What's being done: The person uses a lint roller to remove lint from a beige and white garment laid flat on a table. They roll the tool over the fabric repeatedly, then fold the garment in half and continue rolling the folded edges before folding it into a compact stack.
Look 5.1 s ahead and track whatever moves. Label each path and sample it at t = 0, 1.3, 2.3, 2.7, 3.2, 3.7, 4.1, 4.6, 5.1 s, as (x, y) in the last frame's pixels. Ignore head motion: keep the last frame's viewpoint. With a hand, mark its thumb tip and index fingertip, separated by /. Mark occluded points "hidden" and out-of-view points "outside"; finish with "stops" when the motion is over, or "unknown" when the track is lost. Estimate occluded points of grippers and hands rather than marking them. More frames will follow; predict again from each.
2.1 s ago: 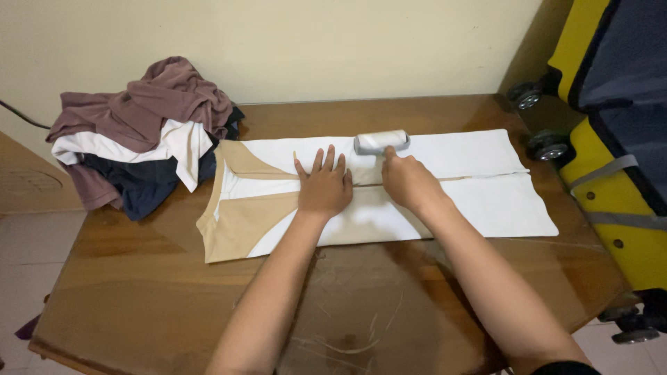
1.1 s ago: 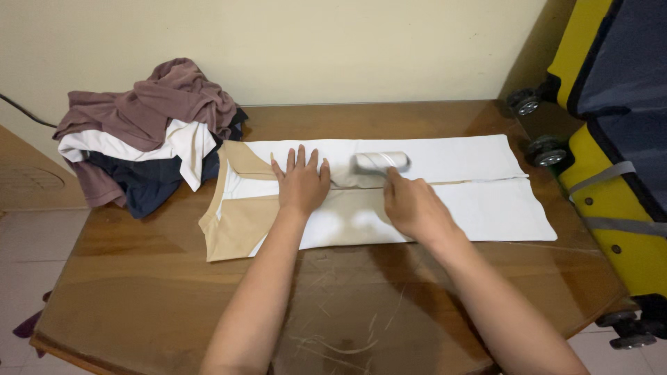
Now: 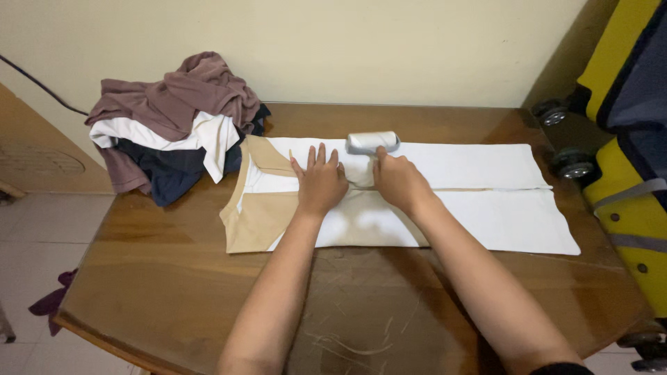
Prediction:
grey lint roller: (373, 143) (385, 174) (332, 149) (333, 157) (334, 140) (335, 137) (332, 159) (331, 163) (307, 154)
left hand: (339, 169)/(334, 152) (363, 182)/(360, 172) (343, 187)/(328, 157) (335, 197)/(324, 169) (337, 172)/(326, 166) (341, 166)/(330, 163) (334, 193)/(323, 171) (331, 199)/(322, 179) (311, 185)/(299, 160)
right hand: (377, 164)/(382, 154) (384, 189)/(388, 211) (370, 190)/(366, 169) (365, 196)/(361, 176) stops

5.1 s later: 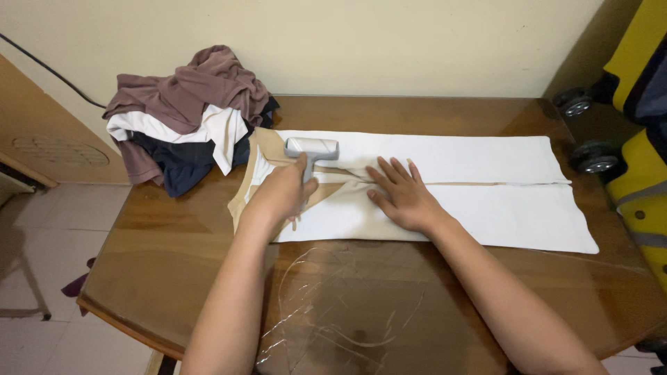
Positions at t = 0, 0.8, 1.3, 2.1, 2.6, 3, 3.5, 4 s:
grey lint roller: (312, 149) (313, 130) (316, 132) (311, 155) (292, 149) (274, 154) (274, 131) (275, 133)
left hand: (315, 181)/(304, 155) (317, 160)/(307, 150) (314, 157)/(306, 151) (309, 193)/(297, 162) (295, 187)/(279, 157) (282, 191)/(262, 165) (281, 164)/(269, 149) (278, 162)/(268, 149)

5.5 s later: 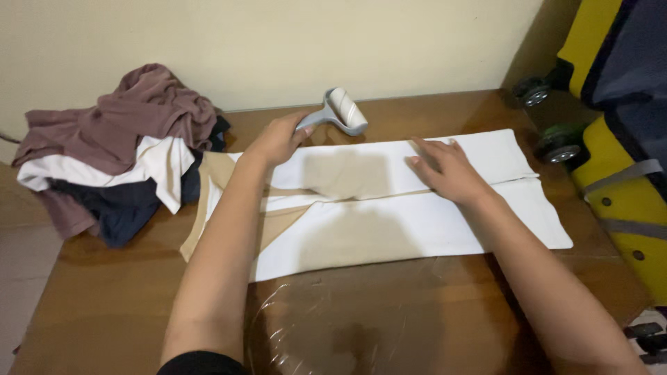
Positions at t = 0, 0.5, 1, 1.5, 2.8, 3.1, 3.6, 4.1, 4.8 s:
beige and white shirt: (370, 206) (370, 206) (370, 202) (374, 200) (324, 206) (326, 205) (323, 202) (326, 206) (330, 206)
left hand: (311, 128)/(311, 113) (353, 142)/(351, 113) (532, 239)/(521, 226) (537, 232)/(534, 234) (421, 228)/(400, 248) (416, 241)/(393, 251) (420, 191)/(411, 162) (399, 176)/(386, 153) (322, 127)/(302, 97)
right hand: (413, 161)/(415, 140) (508, 137)/(500, 119) (508, 139)/(515, 121) (506, 142)/(513, 129) (384, 144)/(378, 131) (385, 141)/(382, 125) (426, 199)/(434, 169) (421, 173)/(431, 146) (417, 171)/(424, 143)

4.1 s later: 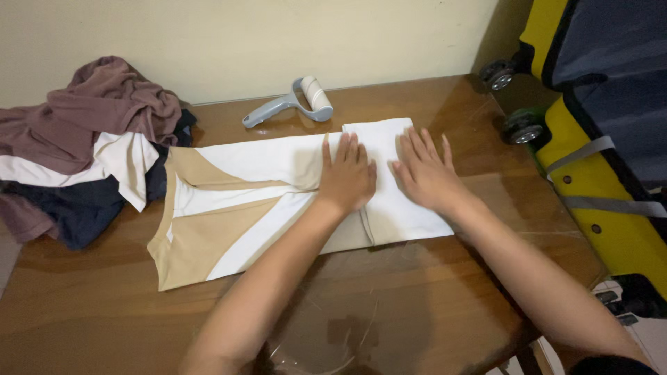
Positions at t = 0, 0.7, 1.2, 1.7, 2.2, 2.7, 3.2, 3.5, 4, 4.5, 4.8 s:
grey lint roller: (311, 98) (311, 98) (317, 98) (412, 119) (420, 122) (411, 118) (412, 121) (415, 124) (423, 143) (405, 142) (394, 118)
left hand: (373, 166)/(359, 144) (293, 120)/(271, 89) (295, 124)/(280, 119) (406, 180)/(391, 154) (387, 195)/(370, 162) (384, 194)/(368, 162) (386, 194)/(369, 161) (386, 193)/(370, 161) (385, 194)/(370, 162) (366, 178)/(353, 155) (364, 179)/(358, 157)
right hand: (393, 161)/(402, 135) (390, 160)/(395, 132) (378, 167)/(384, 145) (399, 149)/(403, 166) (450, 138)/(451, 123) (423, 140)/(423, 124) (425, 145)/(426, 130) (427, 146)/(426, 134) (440, 163)/(437, 156) (421, 162)/(417, 149) (401, 148)/(404, 127)

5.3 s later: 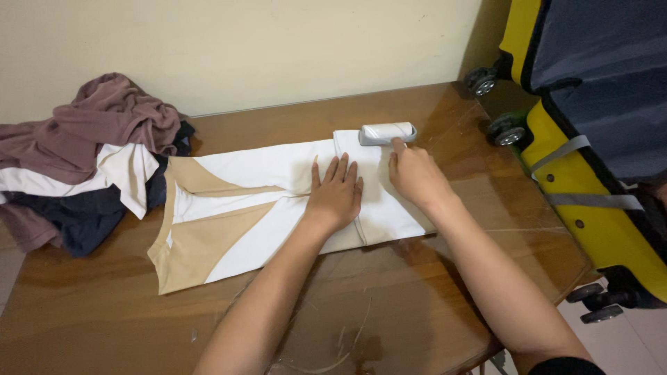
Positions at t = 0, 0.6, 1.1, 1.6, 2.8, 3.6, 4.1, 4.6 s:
grey lint roller: (388, 134) (388, 138) (391, 152) (366, 156) (357, 144) (401, 144) (414, 161) (424, 179)
left hand: (358, 184)/(351, 163) (358, 184)/(350, 163) (337, 175)/(329, 156) (328, 175)/(318, 155) (329, 176)/(318, 155) (355, 180)/(351, 157) (374, 197)/(351, 162) (373, 197)/(350, 162)
right hand: (394, 156)/(394, 144) (398, 159)/(399, 143) (401, 169)/(399, 158) (375, 177)/(373, 163) (365, 167)/(367, 148) (416, 159)/(414, 149) (436, 178)/(431, 173) (454, 194)/(446, 183)

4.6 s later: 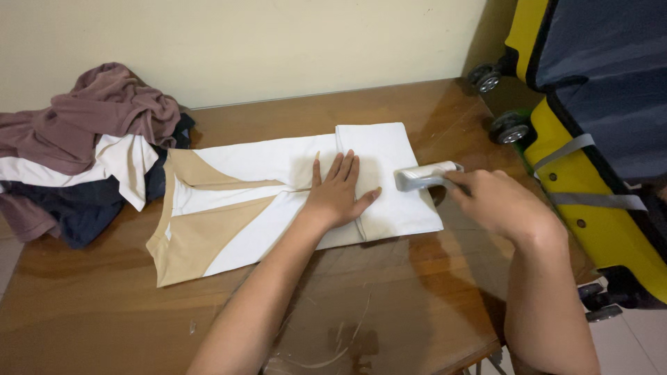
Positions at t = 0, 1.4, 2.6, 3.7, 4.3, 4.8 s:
grey lint roller: (428, 176) (392, 149) (398, 160) (375, 153) (373, 163) (377, 177)
left hand: (376, 193)/(353, 157) (358, 180)/(349, 158) (355, 179)/(350, 158) (329, 167)/(321, 147) (326, 172)/(321, 151) (325, 172)/(320, 150)
right hand: (459, 192)/(450, 181) (404, 171)/(403, 153) (412, 180)/(408, 168) (391, 179)/(389, 164) (384, 190)/(382, 177) (391, 201)/(387, 190)

